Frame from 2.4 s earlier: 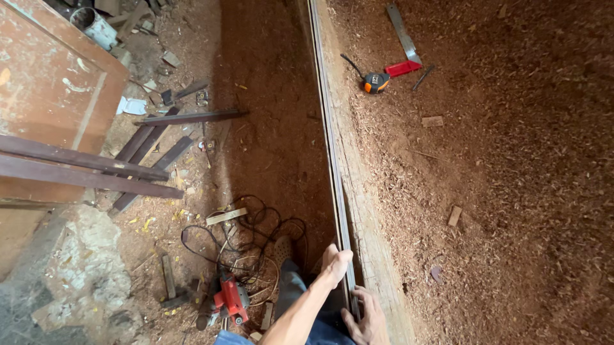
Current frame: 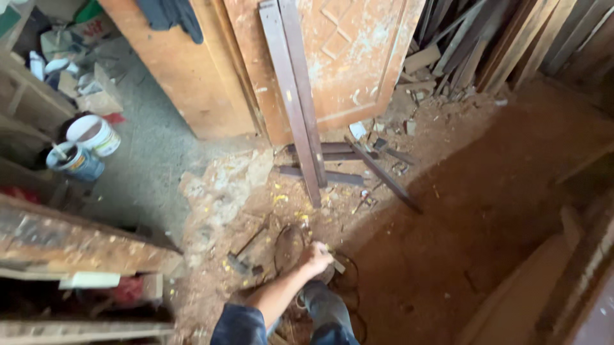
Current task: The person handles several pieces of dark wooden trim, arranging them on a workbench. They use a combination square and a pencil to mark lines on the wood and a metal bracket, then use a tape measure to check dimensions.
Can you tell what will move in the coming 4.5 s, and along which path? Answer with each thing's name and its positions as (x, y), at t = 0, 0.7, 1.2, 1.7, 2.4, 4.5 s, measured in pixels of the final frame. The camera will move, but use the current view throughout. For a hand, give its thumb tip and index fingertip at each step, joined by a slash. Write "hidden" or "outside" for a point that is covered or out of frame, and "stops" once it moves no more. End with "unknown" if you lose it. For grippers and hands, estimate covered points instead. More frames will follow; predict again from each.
long dark grooved plank with slotted end: (304, 91) (303, 94) (393, 94) (361, 271) (424, 290) (496, 246)
left hand: (332, 255)/(327, 248) (291, 20)/outside (379, 54)/(374, 41) (399, 292)/(406, 279) (429, 258)/(434, 257) (525, 315)/(503, 283)

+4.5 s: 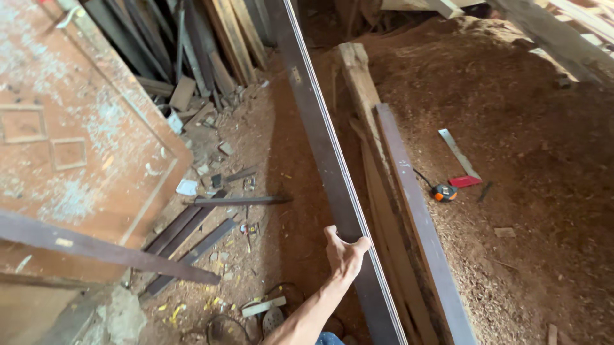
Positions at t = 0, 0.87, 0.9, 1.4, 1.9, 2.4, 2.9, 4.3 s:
long dark grooved plank with white scribbles: (424, 222) (424, 222) (424, 222) (423, 231) (429, 225) (454, 240) (430, 230) (412, 251)
long dark grooved plank with slotted end: (336, 182) (367, 257) (369, 261) (339, 296) (345, 299) (349, 299) (352, 300) (388, 272)
left hand: (364, 237)/(341, 227) (364, 297)/(357, 298) (364, 301)/(358, 303) (332, 305)/(325, 312) (340, 314)/(332, 319) (344, 315)/(335, 319) (348, 314)/(338, 316) (413, 259)/(402, 262)
right hand: outside/(368, 327) outside/(383, 338) outside/(380, 336) outside outside outside outside outside

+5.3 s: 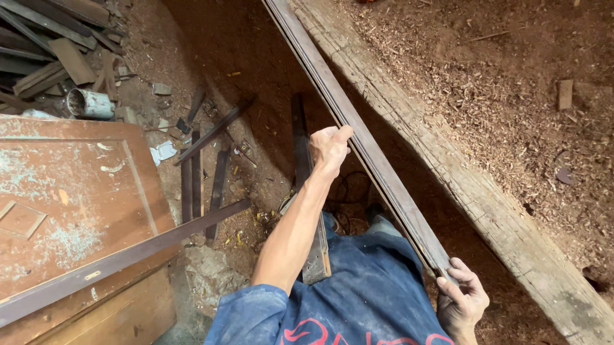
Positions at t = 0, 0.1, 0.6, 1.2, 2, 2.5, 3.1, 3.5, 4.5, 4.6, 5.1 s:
long dark grooved plank with white scribbles: (347, 117) (349, 116) (375, 114) (387, 108) (326, 122) stops
long dark grooved plank with slotted end: (305, 177) (305, 177) (305, 177) (282, 195) (232, 276) (201, 240) (207, 222) (210, 212) (257, 205) (276, 206) (307, 202)
left hand: (348, 129)/(339, 146) (347, 129)/(339, 147) (334, 157)/(312, 146) (296, 207)/(296, 213) (205, 295)/(234, 276) (78, 225)/(144, 222) (223, 175)/(199, 167) (228, 173)/(217, 160) (280, 158)/(283, 135) (259, 150)/(263, 131) (206, 134)/(210, 119)
right hand: (444, 281)/(453, 272) (444, 281)/(453, 272) (482, 250)/(489, 245) (484, 223)/(507, 224) (326, 229)/(316, 190) (327, 223)/(322, 197) (335, 237)/(331, 194) (333, 233)/(338, 195) (356, 233)/(358, 203) (373, 238)/(376, 204) (377, 259)/(379, 231)

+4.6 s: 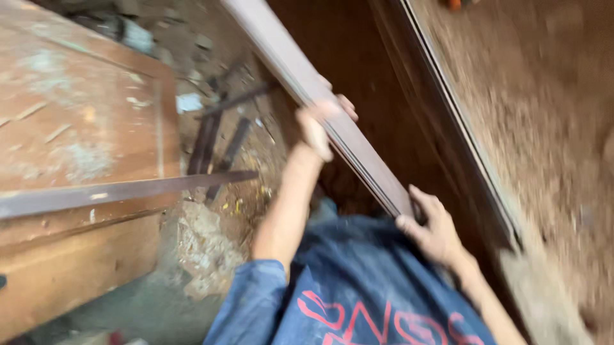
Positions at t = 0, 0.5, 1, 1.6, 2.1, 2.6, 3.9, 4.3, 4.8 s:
long dark grooved plank with white scribbles: (449, 113) (449, 113) (449, 113) (419, 52) (403, 14) outside (410, 45) (412, 55) (414, 63)
long dark grooved plank with slotted end: (350, 149) (354, 158) (362, 151) (376, 100) (365, 42) (395, 34) (383, 21) (384, 32) hidden
left hand: (326, 106)/(331, 92) (284, 76)/(285, 66) (346, 120)/(350, 128) (403, 112)/(363, 116) (389, 56)/(361, 67) (417, 43)/(389, 53) (390, 46)/(416, 22) (385, 47)/(412, 23) (388, 58)/(415, 37)
right hand: (399, 221)/(408, 193) (398, 241)/(402, 220) (412, 244)/(404, 217) (439, 133)/(457, 120) (420, 77)/(440, 57) (467, 79)/(481, 69) (402, 78)/(441, 59) (406, 86)/(439, 68) (406, 90)/(438, 55)

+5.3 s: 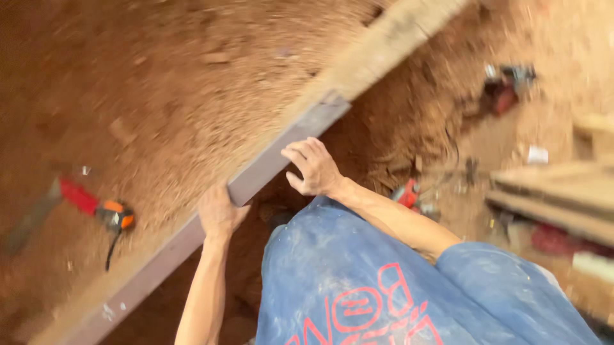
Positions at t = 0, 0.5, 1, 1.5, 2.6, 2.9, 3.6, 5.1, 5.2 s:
long dark grooved plank with white scribbles: (209, 218) (203, 197) (204, 202) (206, 205) (224, 177) (224, 177) (169, 187) (124, 248) (127, 247)
long dark grooved plank with slotted end: hidden hidden hidden hidden hidden hidden (114, 272) (96, 291) (102, 285)
left hand: (249, 203)/(226, 179) (262, 191)/(243, 162) (256, 192)/(240, 163) (261, 190)/(245, 160) (195, 242)/(190, 247) (133, 270)/(136, 277) (90, 289)/(99, 288) (25, 326)/(33, 326) (30, 320)/(39, 318)
right hand: (292, 175)/(286, 150) (375, 125)/(377, 102) (372, 128)/(370, 106) (371, 122)/(371, 101) (293, 184)/(291, 175) (183, 237)/(167, 228) (122, 266)/(103, 247) (104, 287)/(83, 264) (111, 280)/(87, 260)

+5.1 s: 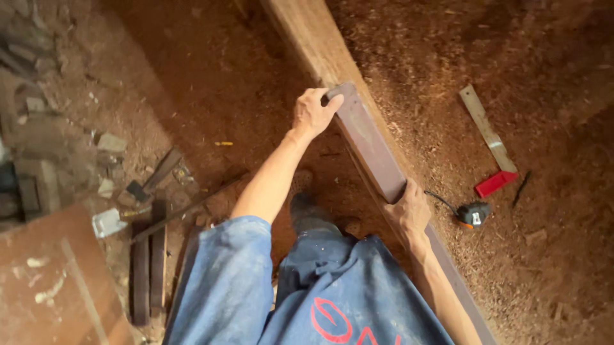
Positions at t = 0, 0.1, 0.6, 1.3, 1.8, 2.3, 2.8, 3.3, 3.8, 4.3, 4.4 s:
long dark grooved plank with white scribbles: (414, 213) (413, 214) (429, 243) (422, 236) stops
long dark grooved plank with slotted end: (386, 198) (385, 200) hidden hidden hidden (370, 121) stops
try square with red handle: (492, 146) (492, 146) (492, 146) (492, 146) (494, 150) (529, 182) (414, 129) (349, 155) (346, 152) stops
dark pencil: (521, 189) (521, 189) (521, 189) (521, 180) (514, 171) (555, 192) (475, 157) (372, 168) (365, 155) (371, 152) (372, 153)
left hand: (338, 97)/(319, 85) (340, 100)/(326, 92) (339, 99)/(328, 93) (353, 227)/(341, 222) (351, 230)/(340, 222) (290, 191)/(283, 185) (351, 194)/(339, 184) (396, 197)/(351, 165) (394, 187)/(357, 157) stops
right hand: (380, 196)/(409, 179) (383, 199)/(409, 178) (386, 203)/(412, 182) (516, 191)/(519, 191) (495, 174)/(506, 184) (538, 178)/(535, 178) (449, 170)/(447, 166) (374, 170)/(380, 165) (363, 164)/(372, 159) (362, 160)/(372, 164) (363, 160)/(373, 165)

